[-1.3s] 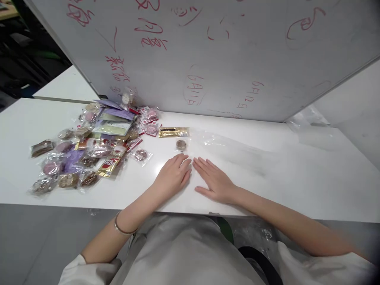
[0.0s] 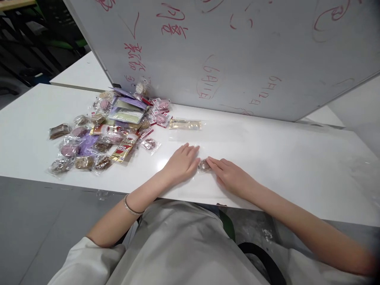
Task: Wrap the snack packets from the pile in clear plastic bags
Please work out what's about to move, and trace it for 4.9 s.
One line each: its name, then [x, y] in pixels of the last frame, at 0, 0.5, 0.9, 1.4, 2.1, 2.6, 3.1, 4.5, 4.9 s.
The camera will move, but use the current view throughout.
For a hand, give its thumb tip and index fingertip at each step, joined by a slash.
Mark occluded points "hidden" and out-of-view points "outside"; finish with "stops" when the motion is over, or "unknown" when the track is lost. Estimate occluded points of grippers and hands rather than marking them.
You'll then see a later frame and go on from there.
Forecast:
clear plastic bag: [199, 158] [209, 160] [209, 160] [209, 160] [214, 158] [212, 156] [210, 160] [208, 158] [207, 157]
round brown wrapped snack: [204, 165] [205, 164] [206, 163] [206, 163] [206, 163] [206, 163] [203, 165] [198, 160] [200, 155]
round purple-pink wrapped snack: [150, 144] [152, 143] [188, 133] [223, 164] [223, 164] [223, 164] [223, 168] [217, 162] [220, 160]
left hand: [201, 162]/[200, 149] [202, 174]/[201, 153] [204, 173]/[201, 158] [203, 183]/[206, 162] [191, 173]/[195, 175] [184, 156]/[183, 160] [186, 173]/[197, 162] [185, 161]/[190, 153] [185, 155]/[192, 150]
right hand: [220, 170]/[205, 163] [154, 152]/[150, 144] [195, 141]/[188, 132] [235, 181]/[228, 162] [255, 183]/[248, 181] [240, 156]/[244, 156] [246, 175]/[235, 166] [234, 167]/[231, 156] [236, 164]/[224, 154]

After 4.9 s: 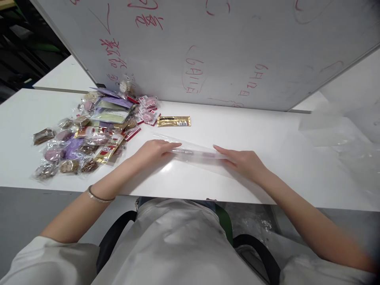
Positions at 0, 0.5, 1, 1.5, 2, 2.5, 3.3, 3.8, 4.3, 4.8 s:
clear plastic bag: [197, 153] [231, 88] [197, 159] [196, 160] [193, 157] [196, 153] [202, 153] [198, 150] [199, 151] [182, 156]
round brown wrapped snack: [187, 152] [215, 90] [187, 161] [187, 162] [186, 157] [187, 150] hidden hidden hidden hidden
round purple-pink wrapped snack: [208, 155] [260, 99] [206, 162] [208, 164] [207, 159] [206, 154] hidden hidden hidden hidden
left hand: [172, 152]/[179, 147] [182, 92]/[192, 87] [174, 159]/[176, 153] [171, 160]/[176, 152] [169, 157]/[173, 149] [167, 153]/[176, 147] [204, 170]/[210, 154] [206, 161]/[209, 147] [200, 157]/[211, 146] [200, 161]/[209, 150]
right hand: [224, 158]/[212, 149] [265, 107]/[255, 92] [221, 157]/[221, 158] [220, 163]/[215, 155] [220, 161]/[214, 155] [223, 160]/[217, 154] [224, 154]/[229, 159] [232, 146]/[229, 154] [214, 145]/[220, 154] [206, 135]/[202, 127]

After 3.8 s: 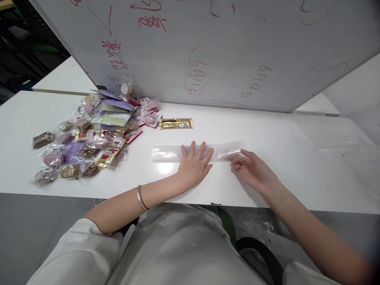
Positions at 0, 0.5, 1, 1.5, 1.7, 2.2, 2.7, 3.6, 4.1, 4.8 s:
clear plastic bag: [201, 153] [202, 154] [185, 159] [181, 151] [180, 148] [190, 150] [194, 153] [323, 124] [317, 116] [310, 107]
left hand: [210, 164]/[212, 150] [204, 160]/[214, 148] [204, 164]/[212, 152] [157, 154]/[164, 144] [156, 154]/[162, 138] [179, 143]/[186, 122] [194, 160]/[194, 145] [203, 140]/[205, 120] [192, 132]/[192, 118] [193, 136]/[192, 128]
right hand: [237, 149]/[233, 157] [218, 148]/[225, 157] [210, 138]/[206, 129] [207, 162]/[195, 152] [203, 165]/[192, 154] [200, 167]/[188, 158] [195, 156]/[190, 156] [335, 118]/[326, 117] unknown

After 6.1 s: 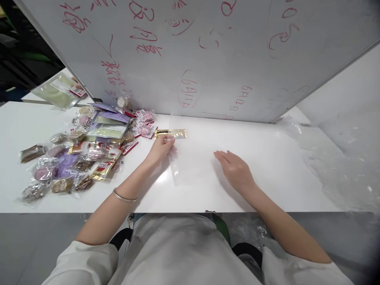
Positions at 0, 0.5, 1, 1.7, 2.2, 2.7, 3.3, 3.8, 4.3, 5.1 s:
long gold stick packet: [171, 134] [171, 134] [171, 134] [171, 134] [169, 134] [157, 119] [188, 172] [201, 166] stops
clear plastic bag: [202, 154] [196, 165] [189, 149] [188, 170] [197, 173] stops
small pink wrapped snack: [147, 131] [147, 131] [147, 131] [156, 124] [201, 166] [147, 152] stops
flat pale green packet with white label: hidden [112, 132] [112, 132] [112, 132] [112, 132] [111, 134] [106, 122] [194, 166] [203, 188] [199, 182]
left hand: [175, 140]/[174, 140] [198, 175]/[204, 155] [175, 130]/[179, 130] [162, 130]/[164, 119] [194, 168]/[200, 164] [133, 148]/[133, 134] [104, 126]/[108, 120] [162, 178]/[180, 170] [171, 207]/[190, 190] [165, 193]/[180, 183]
right hand: [226, 160]/[212, 153] [213, 174]/[202, 173] [202, 179]/[193, 161] [202, 164]/[199, 149] [171, 139]/[167, 133] [151, 125]/[157, 122] [178, 178]/[178, 170] [204, 168]/[212, 142] [230, 198]/[219, 181] [245, 186]/[231, 173]

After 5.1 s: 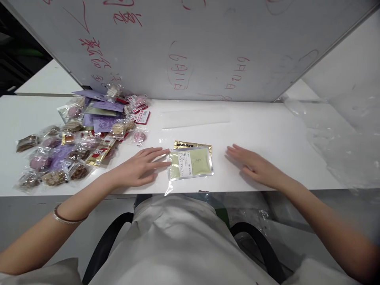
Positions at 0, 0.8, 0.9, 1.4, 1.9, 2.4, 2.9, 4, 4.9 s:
long gold stick packet: [192, 146] [183, 137] [180, 135] [179, 133] [182, 134] [187, 134] [185, 143] [200, 151] [195, 155]
clear plastic bag: [195, 157] [196, 156] [195, 154] [192, 147] [190, 146] [192, 146] [196, 147] [200, 153] [193, 150]
flat pale green packet with white label: [191, 163] [193, 152] [191, 148] [191, 146] [194, 149] [197, 147] [203, 149] [201, 152] [200, 148]
left hand: [157, 175]/[171, 165] [166, 157]/[174, 158] [165, 152]/[171, 158] [168, 143]/[162, 151] [171, 142]/[162, 150] [175, 139]/[163, 147] [167, 135]/[163, 144] [185, 159]/[190, 157] [178, 160]/[188, 149]
right hand: [239, 166]/[225, 153] [276, 155]/[241, 148] [285, 183]/[242, 156] [223, 136]/[223, 138] unknown

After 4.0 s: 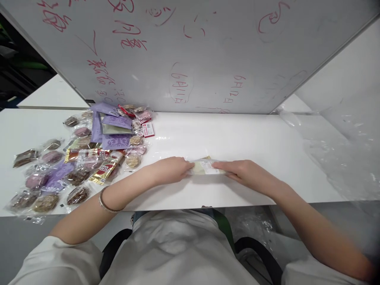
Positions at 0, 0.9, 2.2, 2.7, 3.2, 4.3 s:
long gold stick packet: [202, 165] [198, 168] [196, 150] [198, 156] [193, 152] [203, 145]
clear plastic bag: [202, 166] [194, 163] [199, 154] [202, 153] [195, 150] [206, 141]
flat pale green packet with white label: [204, 166] [202, 161] [202, 154] [202, 150] [196, 149] [211, 138]
left hand: [188, 174]/[192, 171] [181, 174]/[190, 162] [172, 154]/[179, 155] [175, 141]/[178, 138] [182, 156]/[183, 142] [199, 140]/[196, 135]
right hand: [225, 172]/[210, 167] [207, 176]/[201, 158] [217, 163]/[207, 151] [208, 148]/[218, 146] [203, 160]/[200, 143] [213, 133]/[205, 139]

